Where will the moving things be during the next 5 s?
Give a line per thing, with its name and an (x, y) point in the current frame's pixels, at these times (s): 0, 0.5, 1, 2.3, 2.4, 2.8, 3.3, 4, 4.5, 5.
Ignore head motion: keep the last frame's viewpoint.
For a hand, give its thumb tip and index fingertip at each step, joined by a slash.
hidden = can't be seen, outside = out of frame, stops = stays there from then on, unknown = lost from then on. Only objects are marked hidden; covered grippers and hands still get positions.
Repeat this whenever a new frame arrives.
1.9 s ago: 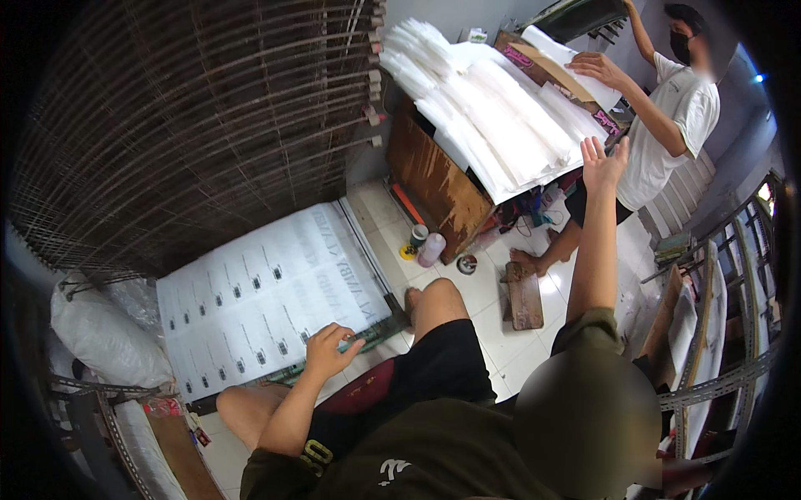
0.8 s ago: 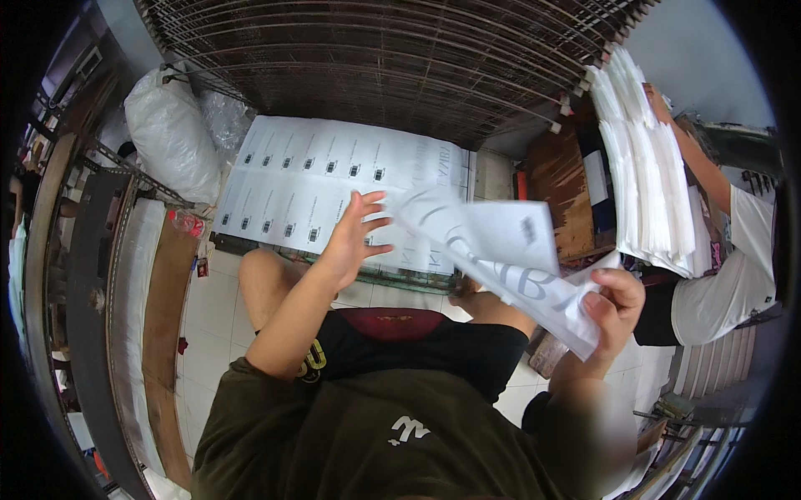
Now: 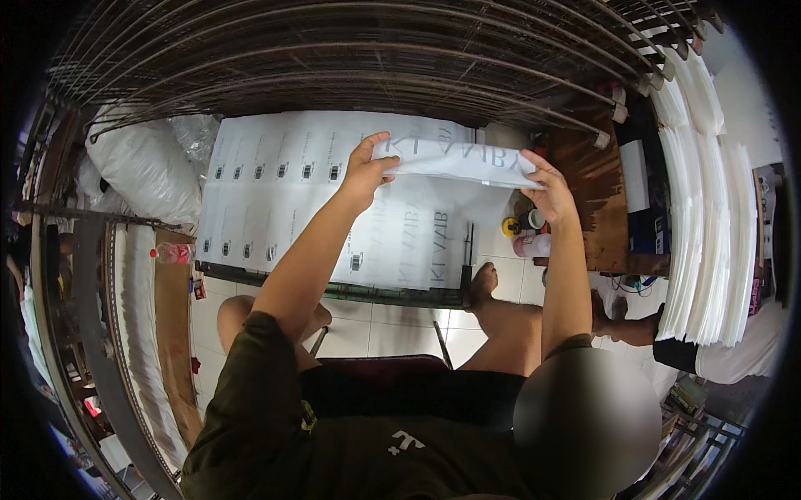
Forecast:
white KLAMBY printed sheet: (456, 165) (443, 170) (436, 176) (444, 172) (435, 176) stops
left hand: (396, 163)/(389, 140) (400, 218)/(399, 204) (401, 233)/(390, 223) (408, 224)/(389, 217) (395, 231)/(377, 217) (372, 247)/(353, 232) (414, 387)/(427, 344) (420, 356)/(420, 324) (429, 365)/(433, 331) (457, 364)/(465, 327)
right hand: (531, 180)/(523, 156) (490, 228)/(490, 211) (480, 239)/(479, 227) (476, 244)/(486, 229) (472, 246)/(484, 232) (475, 251)/(490, 239) (512, 347)/(528, 325) (496, 407)/(516, 387) (488, 411)/(511, 388) (495, 413)/(516, 388)

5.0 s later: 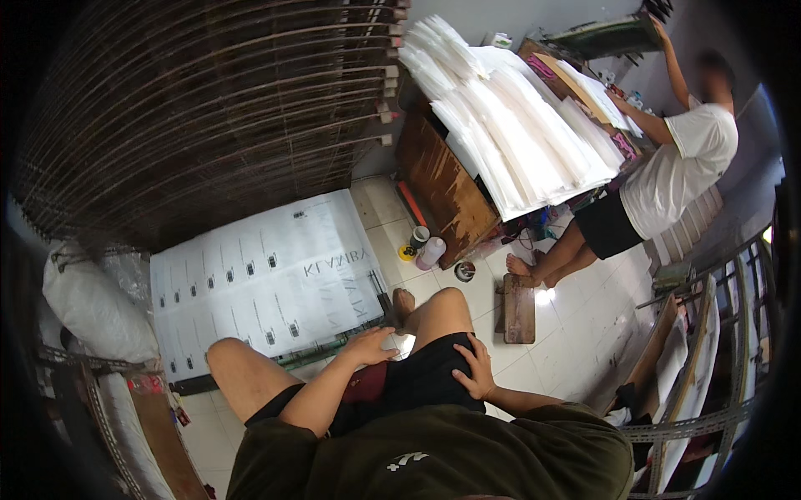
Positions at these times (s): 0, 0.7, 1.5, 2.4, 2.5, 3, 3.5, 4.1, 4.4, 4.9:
left hand: (399, 354)/(391, 327) (365, 375)/(336, 342) (378, 383)/(360, 363) (375, 377)/(357, 345) (374, 389)/(352, 361) (371, 388)/(351, 357) (372, 395)/(355, 362) (378, 387)/(352, 348) (382, 389)/(361, 357) (386, 377)/(369, 350)
right hand: (454, 374)/(458, 346) (422, 379)/(423, 354) (428, 343)/(413, 316) (412, 377)/(401, 363) (401, 361)/(387, 337) (402, 372)/(393, 348) (405, 372)/(397, 347) (421, 369)/(417, 341) (470, 326)/(460, 314) (615, 122)/(614, 116)

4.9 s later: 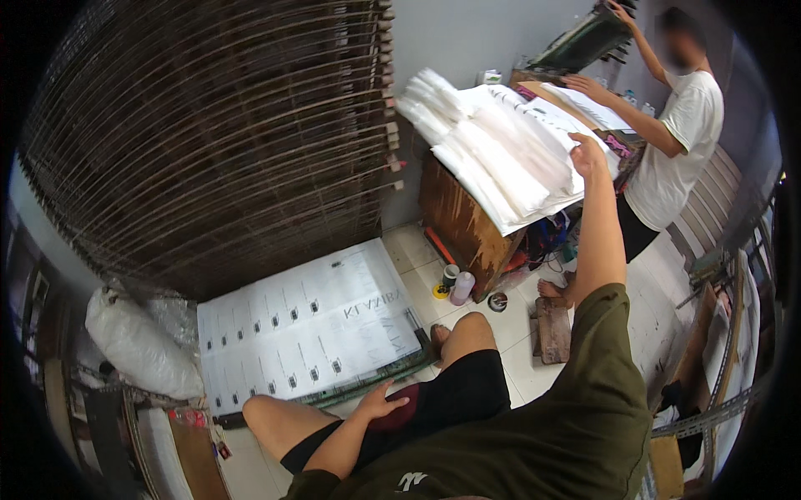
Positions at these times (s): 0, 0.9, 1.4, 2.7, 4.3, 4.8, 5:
white KLAMBY printed sheet: (551, 122) (330, 357) (338, 297) (352, 307) stops
left hand: (409, 401)/(392, 381) (270, 366)/(311, 358) (308, 313)/(307, 304) (342, 361)/(340, 353) (321, 389)/(332, 393) (322, 385)/(325, 395) (324, 371)/(324, 377)
right hand: (573, 132)/(572, 127) (438, 300)/(422, 281) (386, 265)/(376, 256) (406, 324)/(399, 316) (474, 293)/(474, 290) (452, 281)/(454, 268) (544, 187)/(563, 177)

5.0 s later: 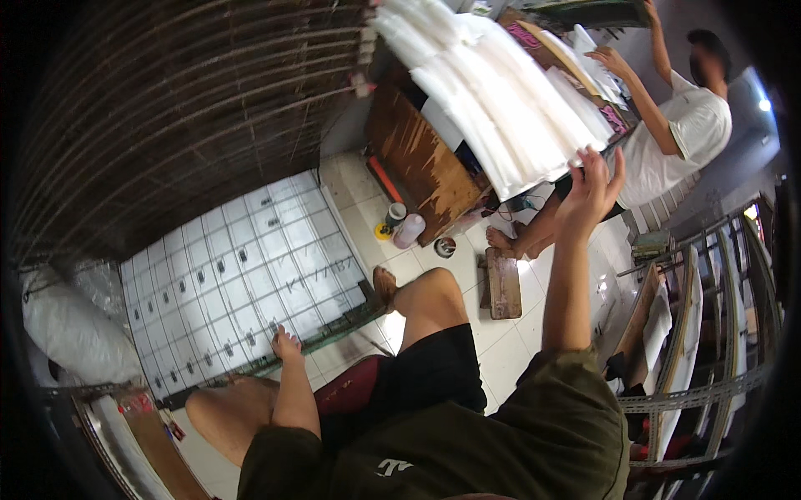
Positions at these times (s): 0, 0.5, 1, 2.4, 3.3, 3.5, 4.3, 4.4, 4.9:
white KLAMBY printed sheet: (598, 65) (568, 79) (509, 69) (156, 355) (156, 286) (158, 283) (160, 281) (159, 283) (153, 284)
left hand: (278, 325)/(279, 329) (276, 322)/(269, 322) (293, 310)/(252, 282) (347, 378)/(337, 346) (294, 367)/(278, 347) (287, 366)/(272, 350) (274, 363)/(266, 357) (284, 364)/(274, 354) (320, 384)/(324, 369)
right hand: (594, 162)/(610, 152) (597, 96)/(609, 87) outside (137, 345)/(128, 357) (185, 272)/(182, 254) (191, 270)/(187, 253) (191, 267)/(189, 249) (189, 269)/(187, 250) (197, 291)/(179, 279)

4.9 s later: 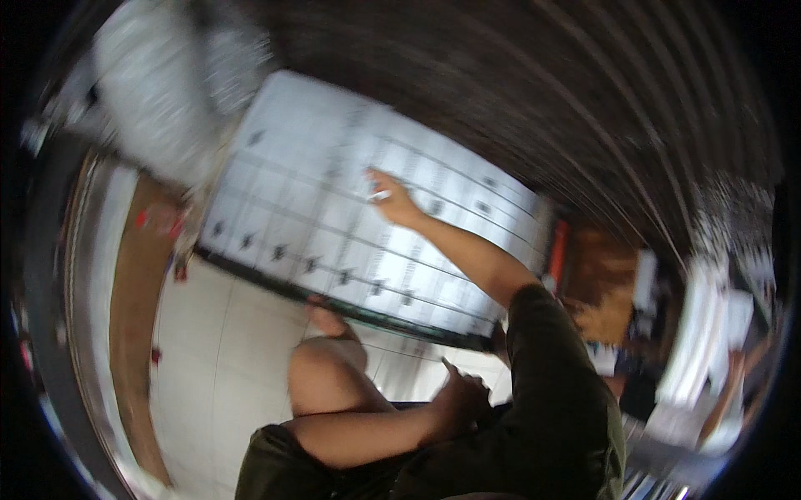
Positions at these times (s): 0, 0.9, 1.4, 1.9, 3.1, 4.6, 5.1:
white KLAMBY printed sheet: hidden (727, 333) hidden (577, 398) (334, 179) (339, 140) (339, 140)
left hand: (475, 418)/(483, 404) (477, 399)/(481, 377) (581, 430)/(612, 414) (579, 353)/(566, 342) (573, 406)/(566, 389) (541, 331)/(526, 310) (532, 326)/(533, 303)
right hand: (376, 203)/(368, 173) (711, 340)/(709, 337) (675, 420)/(680, 418) (584, 343)/(599, 316) (414, 203)/(423, 175) (405, 204)/(422, 181) (626, 343)/(646, 334)

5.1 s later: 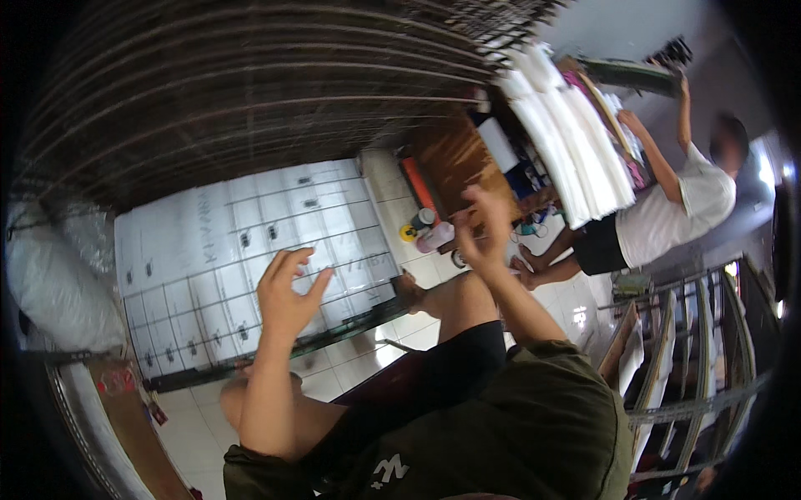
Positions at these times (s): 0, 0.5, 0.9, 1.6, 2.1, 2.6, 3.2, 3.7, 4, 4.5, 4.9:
white KLAMBY printed sheet: hidden (632, 111) (601, 131) (384, 242) (316, 306) (232, 335) (193, 263) (202, 231) stops
left hand: (325, 272)/(309, 254) (341, 289)/(328, 277) (348, 290)/(334, 276) (361, 308)/(356, 281) (393, 305)/(358, 289) (418, 389)/(403, 363) (394, 355)/(389, 350) (384, 345)/(380, 340) (379, 345)/(375, 339) (391, 350)/(386, 348) (386, 362)/(367, 344)
right hand: (462, 216)/(469, 193) (633, 180)/(661, 180) (643, 165)/(650, 145) (421, 170)/(411, 147) (354, 266)/(334, 246) (268, 298)/(235, 302) (260, 243)/(248, 222) (259, 225)/(254, 208) (259, 228)/(255, 210) (267, 232)/(270, 208) (335, 274)/(327, 254)

